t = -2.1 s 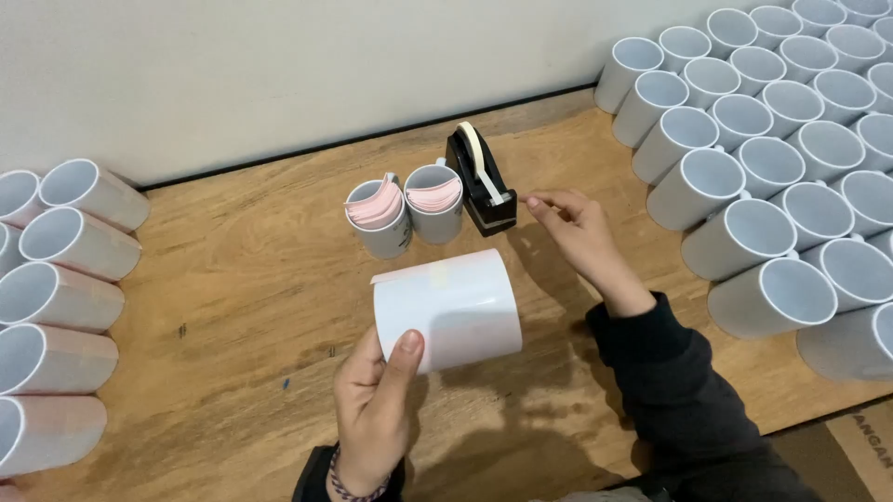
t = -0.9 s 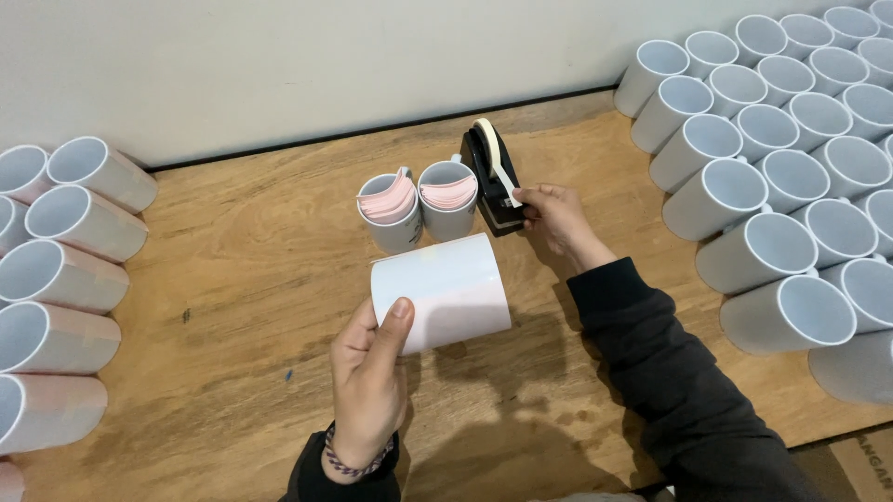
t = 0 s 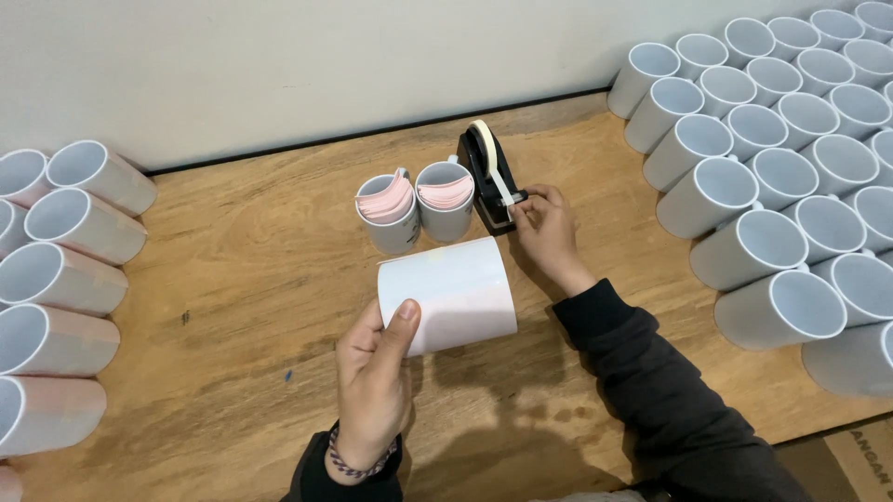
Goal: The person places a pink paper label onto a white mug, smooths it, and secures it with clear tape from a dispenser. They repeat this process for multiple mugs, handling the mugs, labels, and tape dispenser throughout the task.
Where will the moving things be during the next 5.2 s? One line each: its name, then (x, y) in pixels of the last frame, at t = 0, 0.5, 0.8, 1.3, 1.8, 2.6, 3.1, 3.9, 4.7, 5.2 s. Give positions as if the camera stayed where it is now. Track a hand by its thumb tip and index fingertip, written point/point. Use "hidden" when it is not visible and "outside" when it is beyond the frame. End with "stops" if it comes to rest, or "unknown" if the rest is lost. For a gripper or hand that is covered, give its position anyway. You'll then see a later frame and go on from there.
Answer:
white mug with taped pink label: (446, 296) (457, 306) (458, 304) (460, 308) (467, 313) (480, 320) (466, 322) (466, 341) (440, 346) (435, 347)
piece of clear tape: (509, 202) (522, 210) (505, 308) (476, 310) (475, 314) (487, 322) (465, 309) (468, 327) (441, 317) (441, 334)
left hand: (406, 309)/(420, 273) (418, 319)/(437, 284) (427, 322)/(443, 292) (432, 325)/(451, 294) (441, 328)/(464, 313) (455, 344)/(474, 327) (421, 306)/(441, 285) (424, 330)/(446, 302) (381, 345)/(412, 307) (393, 363)/(410, 309)
right hand: (514, 208)/(516, 216) (526, 204)/(530, 209) (516, 307)/(511, 319) (481, 315)/(481, 320) (483, 314)/(490, 322) (492, 323)/(563, 241) (495, 397)/(497, 255) (518, 324)/(506, 303) (489, 386)/(478, 298) (493, 394)/(474, 299)

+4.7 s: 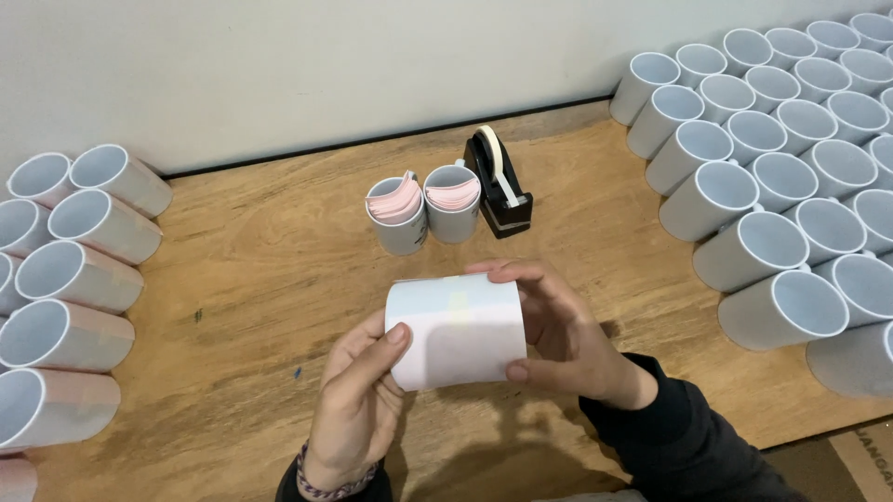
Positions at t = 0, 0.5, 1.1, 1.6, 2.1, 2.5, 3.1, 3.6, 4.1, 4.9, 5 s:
white mug with taped pink label: (456, 332) (452, 314) (463, 306) (459, 313) (424, 320) (329, 439) outside outside outside outside outside
piece of clear tape: (458, 304) (457, 320) (469, 334) (465, 332) (437, 348) hidden hidden hidden hidden hidden hidden
left hand: (400, 331)/(428, 297) (412, 346)/(427, 298) (414, 336)/(441, 322) (412, 327)/(445, 312) (379, 312)/(401, 359) (397, 413)/(344, 429) (218, 484)/(101, 447) (169, 452)/(98, 435) (134, 462)/(67, 456) (92, 476)/(21, 489) (86, 479)/(17, 492)
right hand: (505, 367)/(494, 285) (507, 378)/(490, 285) (517, 337)/(504, 308) (509, 325)/(499, 310) (518, 304)/(465, 262) (415, 437)/(376, 358) (241, 470)/(216, 391) (186, 448)/(134, 390) (149, 463)/(99, 398) (109, 487)/(66, 418) (109, 486)/(68, 417)

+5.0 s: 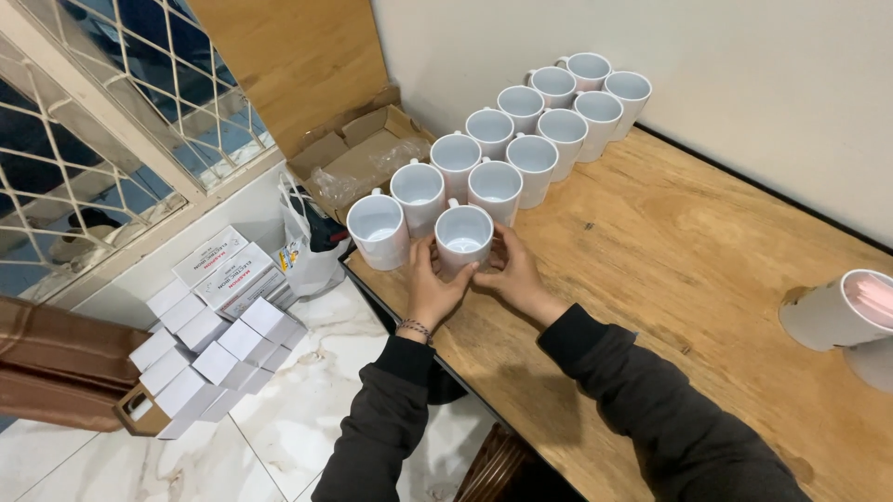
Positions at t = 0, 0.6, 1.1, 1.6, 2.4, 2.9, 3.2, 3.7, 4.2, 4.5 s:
white mug with taped pink label: (463, 240) (462, 233) (463, 227) (534, 226) stops
left hand: (477, 265)/(438, 234) (478, 258)/(431, 228) (476, 250)/(434, 230) (467, 255)/(424, 246) (768, 350)/(731, 293) (890, 351)/(846, 276) outside outside (870, 411)/(860, 369) outside
right hand: (470, 278)/(488, 219) (471, 265)/(486, 215) (472, 255)/(487, 217) (483, 273)/(494, 232) (785, 345)/(815, 321) (858, 344)/outside outside outside outside (882, 315)/outside

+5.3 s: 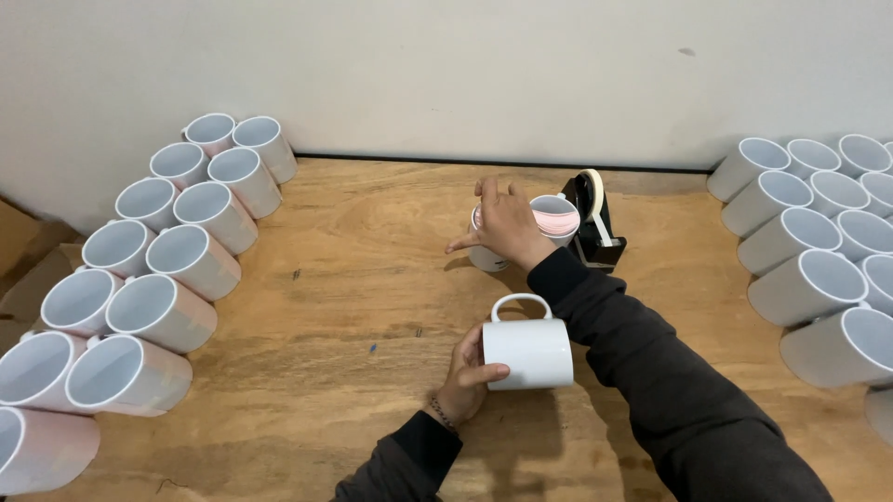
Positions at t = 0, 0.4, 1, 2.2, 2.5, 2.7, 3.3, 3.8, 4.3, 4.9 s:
right hand: (450, 256)/(484, 193) (490, 202)/(491, 213) (502, 207)/(502, 208) (496, 196)/(474, 197) (493, 203)/(478, 201) (492, 200)/(479, 200) (494, 204)/(479, 201) (487, 197)/(487, 202) (489, 190)/(490, 174) (496, 200)/(486, 188)

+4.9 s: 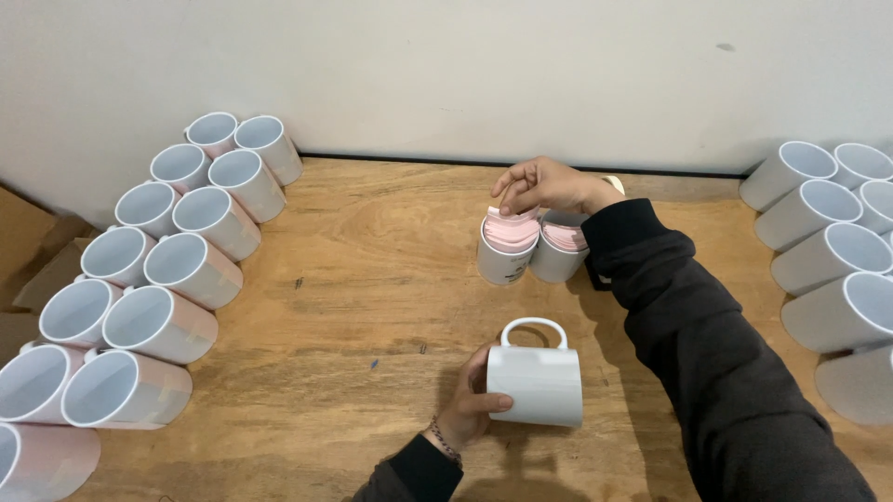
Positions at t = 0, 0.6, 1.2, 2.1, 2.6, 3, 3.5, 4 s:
white mug: (534, 385) (532, 385) (533, 385) (531, 387) (537, 386) (543, 397) (549, 402) (589, 449)
pink paper label: (511, 215) (510, 214) (511, 215) (511, 200) (585, 279) (565, 391) (550, 393) (589, 449)
left hand: (510, 400)/(517, 353) (508, 398)/(516, 354) (508, 399)/(516, 351) (507, 404)/(515, 360) (516, 404)/(517, 358) (526, 413)/(517, 352) (531, 428)/(522, 362) (572, 490)/(561, 404)
right hand: (505, 214)/(495, 200) (506, 208)/(499, 193) (508, 209)/(497, 193) (523, 186)/(523, 193) (578, 279)/(577, 255) (525, 366)/(511, 360) (580, 366)/(581, 337) (605, 474)/(612, 418)

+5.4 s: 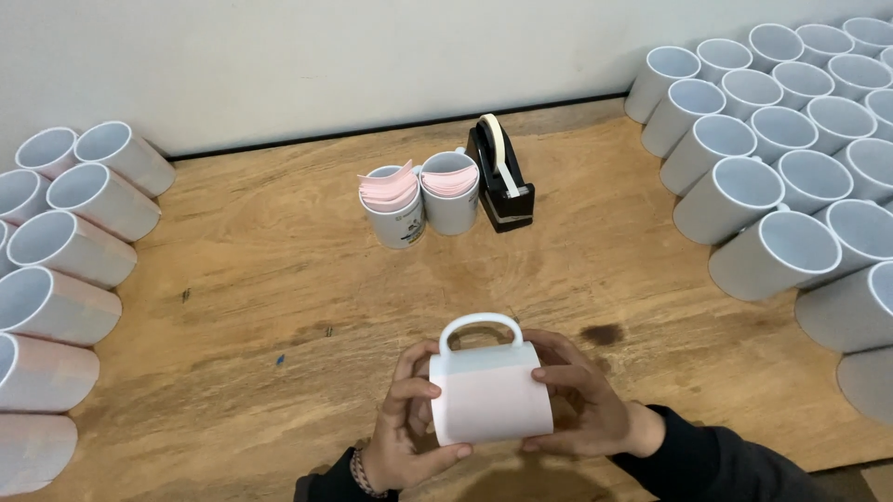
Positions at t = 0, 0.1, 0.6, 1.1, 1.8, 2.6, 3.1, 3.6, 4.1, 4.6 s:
left hand: (466, 447)/(436, 392) (466, 448)/(439, 399) (473, 451)/(444, 400) (467, 443)/(444, 393) (467, 445)/(444, 391) (465, 445)/(444, 388) (465, 448)/(444, 385) (459, 418)/(465, 353) (457, 419)/(463, 358) (457, 406)/(423, 363)
right hand: (527, 448)/(535, 377) (528, 448)/(538, 379) (544, 443)/(542, 383) (541, 443)/(541, 377) (541, 448)/(540, 377) (539, 446)/(539, 375) (536, 448)/(538, 381) (526, 445)/(527, 383) (525, 442)/(523, 381) (524, 436)/(529, 381)

